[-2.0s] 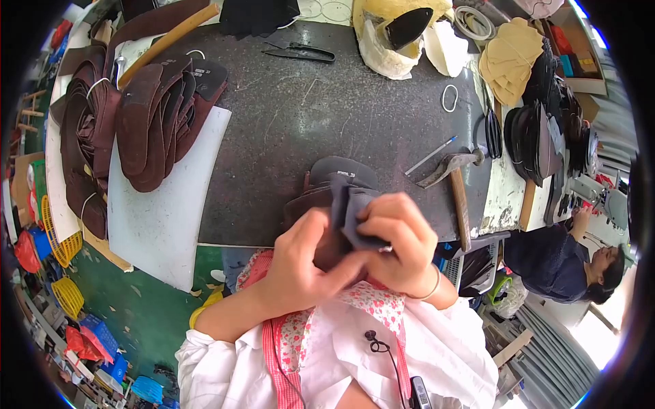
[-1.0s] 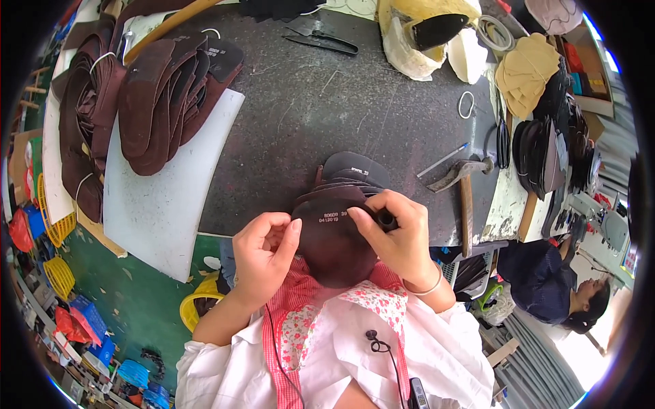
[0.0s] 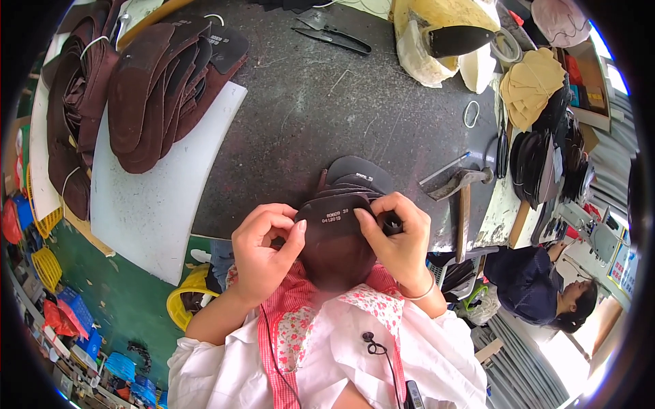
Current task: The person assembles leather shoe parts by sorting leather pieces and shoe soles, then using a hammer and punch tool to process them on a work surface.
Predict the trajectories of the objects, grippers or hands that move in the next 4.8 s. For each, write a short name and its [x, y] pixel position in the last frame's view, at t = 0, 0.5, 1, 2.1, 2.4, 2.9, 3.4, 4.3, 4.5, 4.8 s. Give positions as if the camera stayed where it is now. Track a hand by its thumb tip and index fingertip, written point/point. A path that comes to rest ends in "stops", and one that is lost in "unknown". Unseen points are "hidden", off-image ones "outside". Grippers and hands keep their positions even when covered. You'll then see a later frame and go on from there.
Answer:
stack of brown leather shoe pieces with black tips: [349, 186] [349, 186] [349, 186] [349, 186] [349, 186] [349, 186] [349, 186] [347, 226] [342, 238] [179, 121]
black printed fabric patch: [333, 214] [336, 210] [351, 207] [378, 211] [378, 211] hidden hidden hidden hidden hidden
second black printed fabric patch: [391, 223] [386, 221] [379, 254] [427, 219] [376, 239] [342, 225] [335, 223] [339, 222] [283, 185] [152, 95]
brown leather shoe piece: [337, 259] [339, 258] [335, 257] [326, 237] hidden hidden hidden hidden hidden hidden
left hand: [302, 226]/[295, 227] [309, 218]/[299, 215] [339, 204]/[327, 201] [317, 299]/[316, 304] [352, 275]/[343, 241] [328, 238]/[313, 249] [320, 235]/[309, 248] [345, 246]/[317, 200] [341, 262]/[317, 219] [148, 117]/[128, 63]
right hand: [363, 213]/[377, 214] [364, 211]/[378, 212] [354, 244]/[370, 226] [450, 220]/[469, 220] [401, 249]/[427, 244] [372, 228]/[384, 230] [369, 225]/[385, 231] [361, 241]/[395, 207] [351, 249]/[390, 202] [177, 135]/[213, 91]

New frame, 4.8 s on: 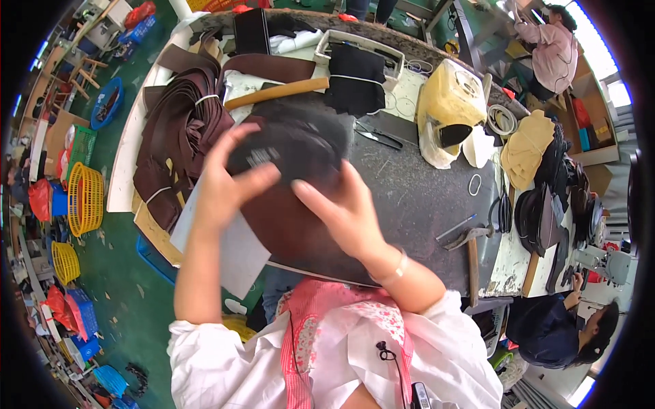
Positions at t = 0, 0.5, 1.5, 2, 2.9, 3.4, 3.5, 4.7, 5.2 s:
stack of brown leather shoe pieces with black tips: [295, 179] [261, 151] [374, 105] [328, 94] stops
second stack of brown leather shoe pieces with black tips: [267, 162] [274, 179] [356, 117] [301, 89] stops
second black printed fabric patch: [261, 156] [251, 132] [388, 91] [348, 110] stops
banded bundle of long brown leather strips: [184, 123] [184, 123] [184, 123] [188, 120] [207, 169] [258, 173] [258, 173] [263, 184] [266, 189]
single brown leather strip: [269, 67] [269, 67] [269, 67] [269, 67] [269, 67] [269, 67] [301, 112] [305, 131] [313, 129]
left hand: [278, 171]/[257, 131] [269, 135]/[250, 115] [210, 157]/[189, 140] [226, 111]/[208, 121] [203, 179]/[235, 169] [297, 227]/[294, 205] [286, 213]/[298, 205] [273, 205]/[287, 194] [279, 216]/[284, 198]
right hand: [300, 186]/[313, 166] [299, 131]/[320, 131] [399, 96]/[436, 94] [299, 119]/[306, 103] [219, 180]/[212, 158] [273, 129]/[290, 94] [268, 122]/[283, 86] [295, 184]/[300, 175] [285, 199]/[295, 174]

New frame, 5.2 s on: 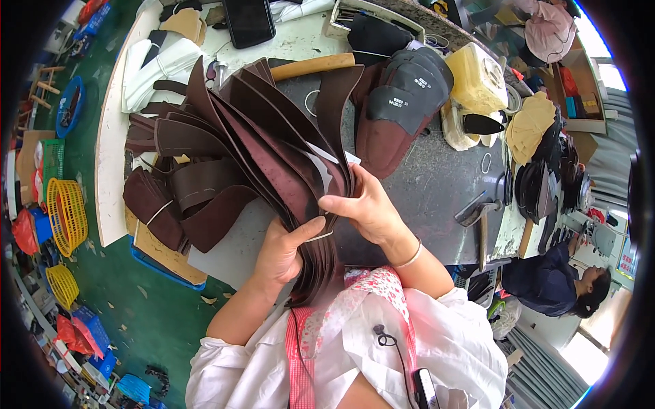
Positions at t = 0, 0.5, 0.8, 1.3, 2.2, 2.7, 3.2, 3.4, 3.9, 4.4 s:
banded bundle of long brown leather strips: [297, 189] [297, 190] [288, 196] [299, 200] [298, 201] [298, 200] [301, 199] [302, 199] stops
left hand: [320, 221]/[316, 195] [310, 224]/[313, 199] [306, 234]/[312, 211] [325, 232]/[323, 203] [324, 232]/[321, 204] [324, 231]/[321, 201] [306, 216]/[317, 197] [311, 221]/[316, 198] [315, 224]/[314, 199] [320, 220]/[319, 197]
right hand: [324, 201]/[327, 168] [324, 204]/[324, 173] [334, 212]/[334, 188] [334, 196]/[342, 188] [353, 191]/[353, 165] [343, 179]/[351, 159] [346, 184]/[341, 152] [332, 189]/[339, 156] [314, 228]/[348, 155] [333, 209]/[336, 163]

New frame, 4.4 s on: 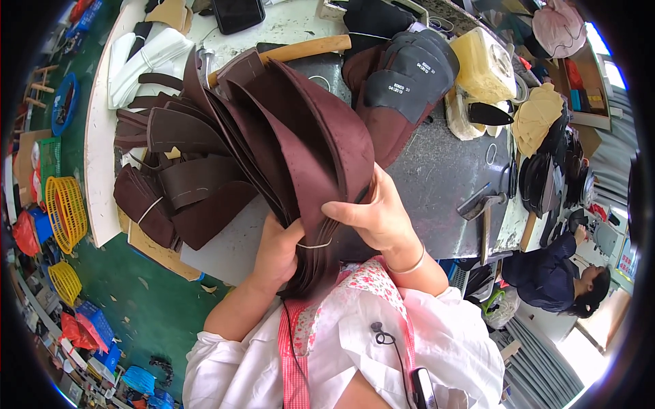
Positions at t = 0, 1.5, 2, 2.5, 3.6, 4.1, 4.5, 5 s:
banded bundle of long brown leather strips: [299, 194] [287, 201] [285, 201] [284, 201] [278, 195] [275, 196] [282, 198] [274, 188]
left hand: [314, 215]/[313, 190] [322, 231]/[321, 192] [313, 228]/[316, 197] [307, 224]/[316, 196] [320, 212]/[320, 200] [314, 226]/[314, 198] [318, 226]/[318, 203] [310, 203]/[315, 191]
right hand: [327, 205]/[331, 154] [364, 220]/[347, 168] [365, 202]/[352, 176] [360, 200]/[351, 174] [357, 201]/[344, 163] [371, 209]/[350, 169] [364, 217]/[346, 171] [407, 209]/[386, 175]

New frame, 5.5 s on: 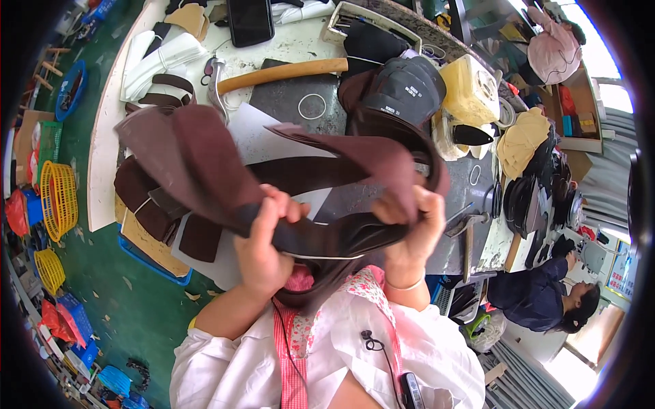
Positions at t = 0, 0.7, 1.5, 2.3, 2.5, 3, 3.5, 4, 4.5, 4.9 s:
banded bundle of long brown leather strips: [233, 199] [215, 239] [245, 194] [264, 192] [267, 189] [272, 195] [275, 186] [279, 186] [275, 183] [274, 184]
loose bunch of long brown leather strips: [399, 169] [377, 29] [298, 74] stops
left hand: [268, 204]/[274, 187] [256, 253]/[245, 221] [282, 214]/[307, 203] [313, 213]/[304, 191] [315, 210]/[301, 187] [295, 213]/[302, 189] [308, 217]/[310, 200] [303, 215]/[304, 192] [298, 216]/[294, 189] [306, 222]/[303, 186]
right hand: [423, 189]/[417, 191] outside [273, 202]/[279, 166] [302, 202]/[303, 155] [306, 193]/[309, 153] [319, 184]/[306, 156] [297, 210]/[299, 164] [304, 196]/[299, 158] [300, 189]/[302, 159] [304, 189]/[292, 165]

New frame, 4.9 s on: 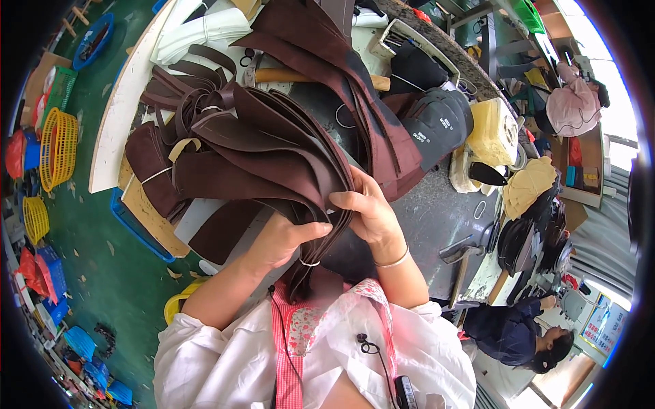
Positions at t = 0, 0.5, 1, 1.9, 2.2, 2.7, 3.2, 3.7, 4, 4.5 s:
stack of brown leather shoe pieces with black tips: [435, 125] [435, 125] [435, 125] [435, 125] [435, 125] [435, 125] [435, 125] [430, 126] [428, 119] [422, 120]
second stack of brown leather shoe pieces with black tips: [402, 105] [402, 105] [402, 105] [402, 105] [402, 105] [402, 105] [402, 105] [396, 114] [392, 108] [388, 111]
second black printed fabric patch: [422, 138] [422, 138] [422, 138] [422, 138] [422, 138] [422, 138] [422, 138] [418, 138] [413, 132] [407, 134]
banded bundle of long brown leather strips: [302, 184] [299, 175] [295, 172] [86, 242] [113, 272] [172, 257] [257, 235] [304, 181] [306, 172] [307, 169]
white plastic cutting board: [205, 220] [205, 220] [205, 220] [205, 220] [259, 205] [273, 237] [357, 257] [364, 250] stops
left hand: [328, 228]/[328, 191] [344, 241]/[336, 210] [334, 191]/[352, 212] unknown
right hand: [334, 196]/[322, 169] [320, 207]/[330, 165] [344, 262]/[363, 225] [383, 199]/[387, 197] [322, 179]/[331, 154] [324, 251]/[355, 226] [410, 272]/[424, 271] [415, 142]/[456, 140] [414, 132]/[454, 136] [420, 128]/[457, 138]

